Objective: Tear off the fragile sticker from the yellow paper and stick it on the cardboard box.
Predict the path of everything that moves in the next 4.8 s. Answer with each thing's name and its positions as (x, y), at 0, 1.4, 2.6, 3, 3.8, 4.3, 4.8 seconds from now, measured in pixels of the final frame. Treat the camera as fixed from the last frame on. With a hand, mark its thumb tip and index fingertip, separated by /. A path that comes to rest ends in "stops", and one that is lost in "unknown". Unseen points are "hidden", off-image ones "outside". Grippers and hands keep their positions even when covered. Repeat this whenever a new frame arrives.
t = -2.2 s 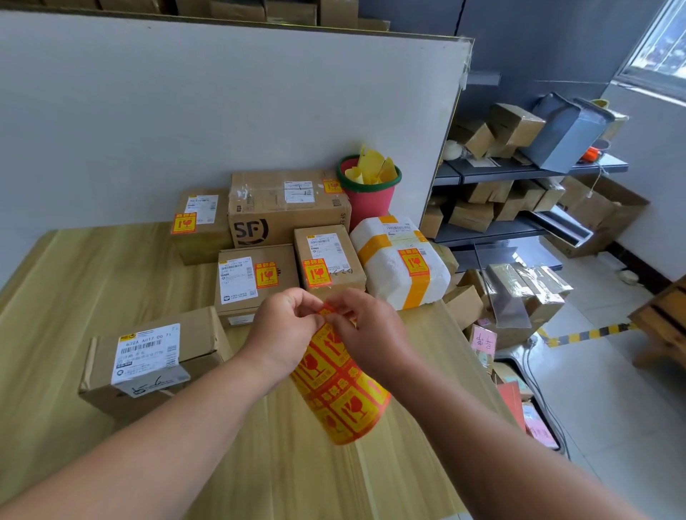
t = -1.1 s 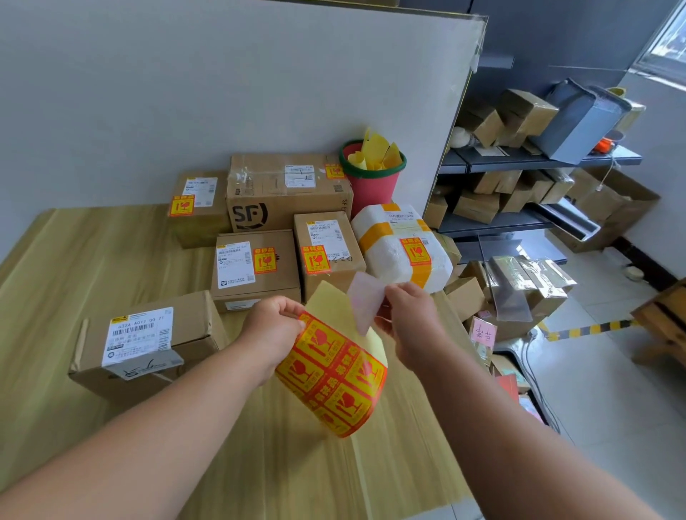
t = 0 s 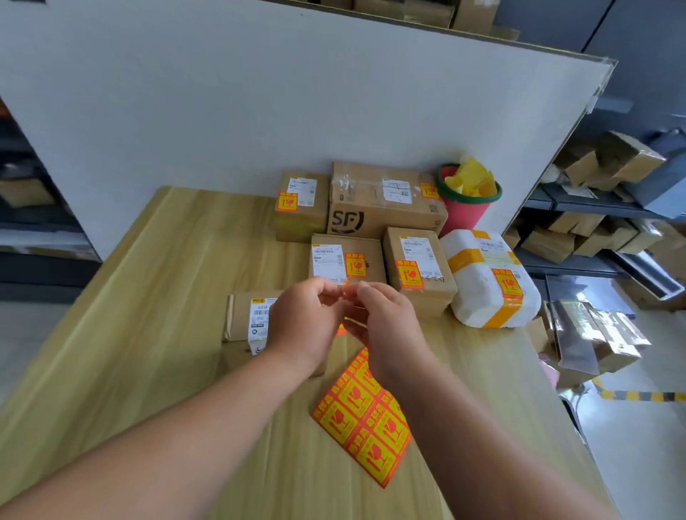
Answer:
single red and yellow fragile sticker: (350, 294) (320, 306) (316, 312) stops
left hand: (358, 297)/(350, 300) (294, 325)/(288, 292) (295, 326)/(289, 292) (295, 305)/(296, 288) (321, 324)/(309, 282) (316, 327)/(303, 288) (304, 365)/(296, 342)
right hand: (355, 291)/(340, 293) (332, 294)/(331, 303) (327, 300)/(327, 305) (330, 298)/(328, 299) (316, 325)/(316, 290) (325, 329)/(323, 294) (324, 354)/(313, 318)

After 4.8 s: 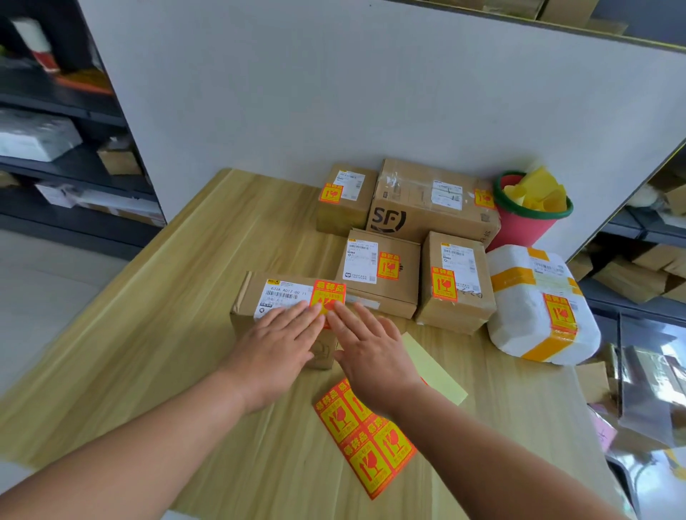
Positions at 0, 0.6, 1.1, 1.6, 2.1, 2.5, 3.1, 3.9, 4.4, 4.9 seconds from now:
single red and yellow fragile sticker: (328, 299) (325, 299) (284, 185) (309, 146) (321, 143) stops
tall narrow cardboard box with folded-over label: (289, 316) (288, 313) (253, 191) (286, 154) (299, 158) stops
flat square cardboard box: (379, 272) (379, 272) (379, 272) (379, 272) (379, 272) (379, 272) (354, 281) (260, 241) (217, 199) (237, 180)
left hand: (308, 354)/(308, 330) (282, 327)/(231, 273) (234, 193)/(215, 162) (271, 153)/(262, 134) (287, 151)/(265, 126) (320, 228)/(307, 202) (324, 300)/(309, 267) (232, 256)/(218, 236) (194, 215)/(188, 201) (213, 190)/(211, 177)
right hand: (331, 347)/(327, 309) (315, 333)/(336, 289) (273, 201)/(281, 185) (299, 151)/(303, 146) (320, 150)/(337, 148) (353, 241)/(366, 232) (329, 310)/(353, 281) (275, 262)/(294, 242) (234, 214)/(245, 202) (244, 196)/(257, 187)

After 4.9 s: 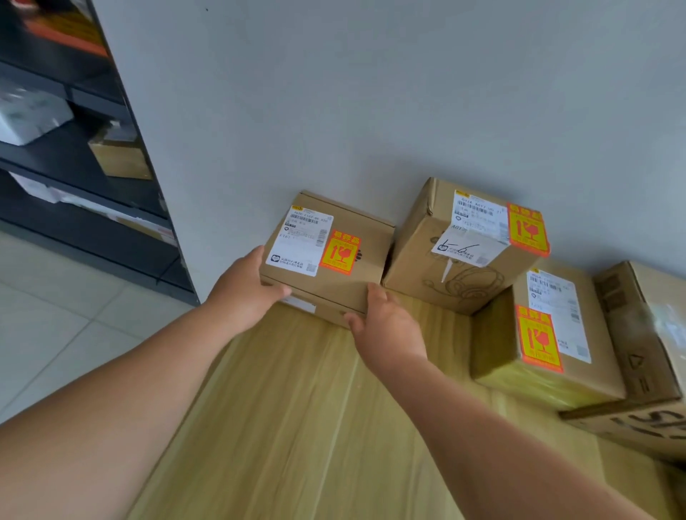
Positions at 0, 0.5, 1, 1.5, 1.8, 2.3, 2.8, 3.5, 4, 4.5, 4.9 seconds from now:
small taped cardboard box with handwritten numbers: outside outside outside outside outside (496, 513) (436, 361) (433, 337) stops
left hand: (289, 288)/(284, 256) (415, 411)/(388, 319) outside outside outside outside (430, 443)/(410, 405) (451, 429)/(413, 349) outside outside outside
right hand: (350, 310)/(370, 285) (435, 404)/(464, 349) outside outside outside outside (468, 465)/(494, 429) (505, 456)/(542, 395) outside outside outside

